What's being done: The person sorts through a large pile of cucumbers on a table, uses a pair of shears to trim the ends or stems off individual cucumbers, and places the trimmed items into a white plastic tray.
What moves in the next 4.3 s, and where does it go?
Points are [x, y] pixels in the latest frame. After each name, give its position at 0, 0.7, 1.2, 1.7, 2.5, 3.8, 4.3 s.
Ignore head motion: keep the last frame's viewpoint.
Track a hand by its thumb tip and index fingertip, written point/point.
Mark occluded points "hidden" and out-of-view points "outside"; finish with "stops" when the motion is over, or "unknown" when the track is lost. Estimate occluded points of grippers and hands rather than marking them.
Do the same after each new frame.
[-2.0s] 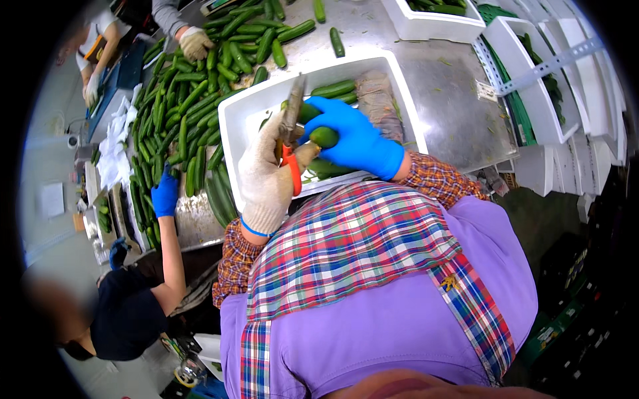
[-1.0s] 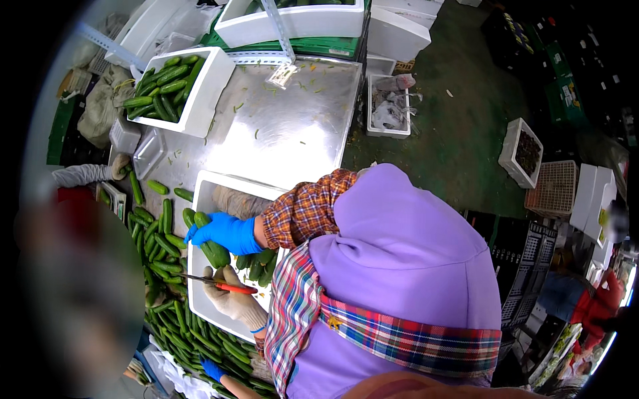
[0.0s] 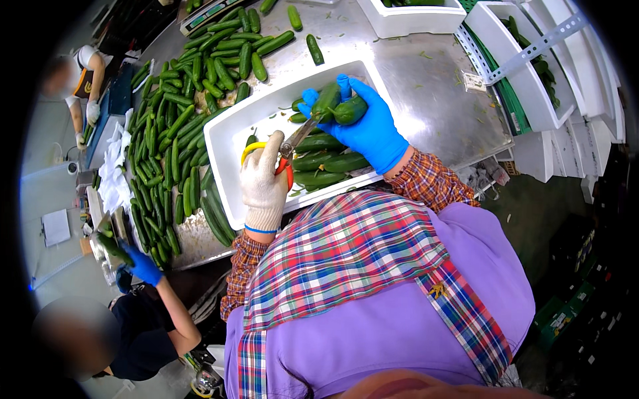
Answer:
orange-and-yellow-handled shears: [287, 152] [298, 156] [308, 130] [242, 146] [330, 115] [268, 170] [280, 170]
pair of green cucumbers: [337, 106] [333, 107] [338, 97] [337, 97] [340, 109] [345, 108] [328, 96]
left hand: [281, 161]/[279, 133] [300, 168]/[291, 140] [325, 145]/[302, 112] [267, 143]/[255, 130] [330, 132]/[316, 103] [282, 170]/[267, 158] [292, 177]/[281, 162]
right hand: [355, 79]/[344, 78] [350, 80]/[335, 76] [339, 96]/[320, 78] [369, 66]/[330, 61] [359, 82]/[328, 80] [330, 134]/[321, 121] [329, 75]/[311, 83]

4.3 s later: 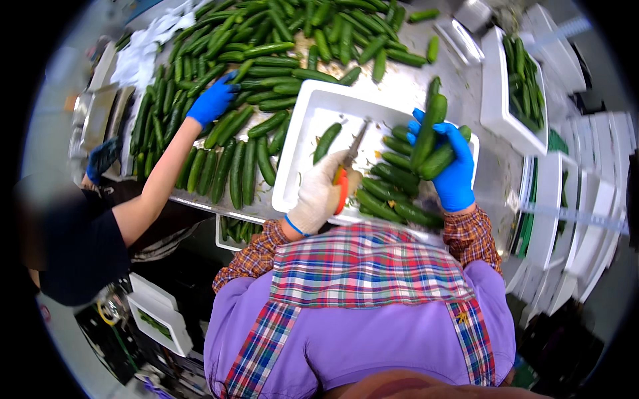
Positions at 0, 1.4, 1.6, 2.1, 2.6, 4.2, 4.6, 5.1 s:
orange-and-yellow-handled shears: [347, 164] [301, 154] [301, 146] [346, 158] [331, 150] [330, 146] [359, 164] [369, 155]
single green cucumber: [326, 143] [349, 120] [391, 126] [403, 142] [409, 163] [401, 208] [388, 207] [398, 206]
left hand: [355, 176]/[351, 158] [319, 158]/[308, 138] [320, 153]/[310, 135] [343, 168]/[350, 138] [352, 166]/[344, 134] [350, 159]/[341, 126] [377, 192]/[377, 155] [393, 163]/[389, 141]
right hand: [448, 130]/[431, 124] [343, 133]/[341, 122] [405, 94]/[386, 95] [427, 125]/[405, 113] [448, 135]/[409, 125] [404, 153]/[355, 172] [396, 163]/[359, 186] [407, 204]/[403, 191]

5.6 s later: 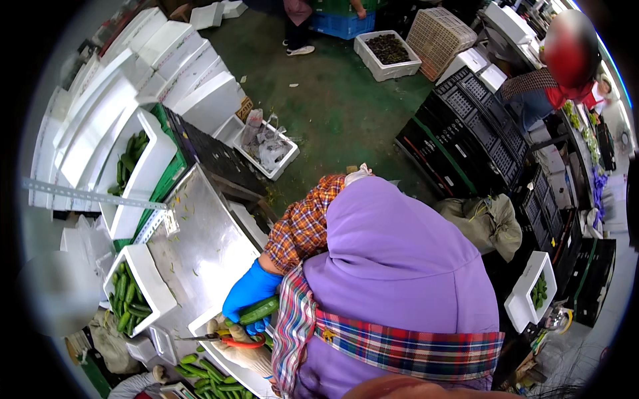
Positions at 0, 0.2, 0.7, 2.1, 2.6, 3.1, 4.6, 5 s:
orange-and-yellow-handled shears: [225, 339] [217, 335] [213, 309] [215, 305] [214, 306] [219, 297] [226, 292] [229, 293]
single green cucumber: [258, 311] [255, 310] [255, 293] [256, 291] [255, 293] [261, 283] [265, 275] [270, 276]
left hand: [229, 320]/[213, 320] [227, 318]/[210, 318] [224, 299]/[209, 293] [227, 293]/[213, 287] [227, 296]/[213, 291] [231, 287]/[214, 281] [241, 284]/[219, 275] [244, 283]/[223, 275]
right hand: [234, 322]/[248, 330] [233, 318]/[246, 328] [230, 298]/[241, 310] [237, 294]/[246, 307] [240, 296]/[245, 307] [235, 286]/[246, 297] [246, 280]/[252, 292] [257, 283]/[260, 291]

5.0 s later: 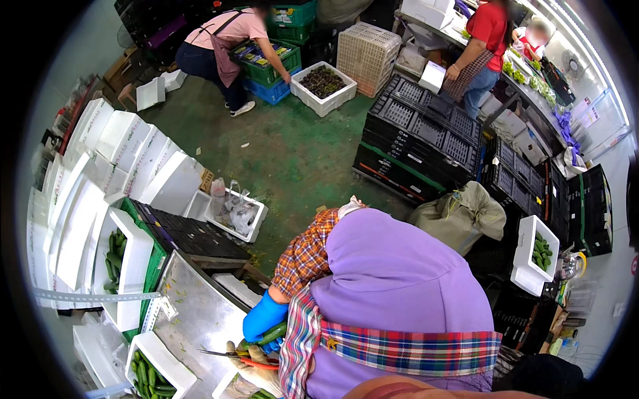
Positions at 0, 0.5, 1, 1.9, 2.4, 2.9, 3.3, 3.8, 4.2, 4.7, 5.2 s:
orange-and-yellow-handled shears: [239, 357] [255, 384] outside outside outside [409, 397] [429, 376] outside outside outside outside
single green cucumber: [270, 334] [277, 354] [294, 374] [336, 396] [362, 392] [374, 384] [410, 373] hidden hidden hidden hidden
left hand: [248, 346]/[228, 343] [258, 371]/[238, 372] [285, 397]/outside outside outside [395, 396]/outside [420, 372]/[424, 384] outside outside outside outside
right hand: [258, 343]/[265, 349] [260, 367]/[273, 370] [295, 387]/[296, 388] outside [352, 398]/[368, 392] [362, 394]/[372, 389] [338, 397]/[348, 393] outside outside [277, 398]/outside [268, 390]/outside

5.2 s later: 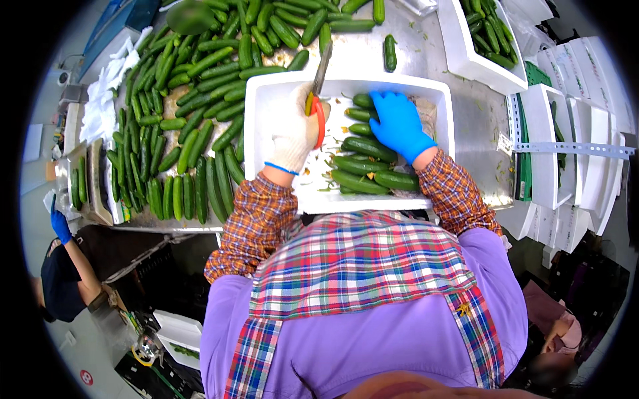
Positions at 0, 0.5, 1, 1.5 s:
right hand: [375, 119]/[374, 97] [346, 124]/[348, 120] [359, 134]/[359, 123] [375, 159]/[345, 115]

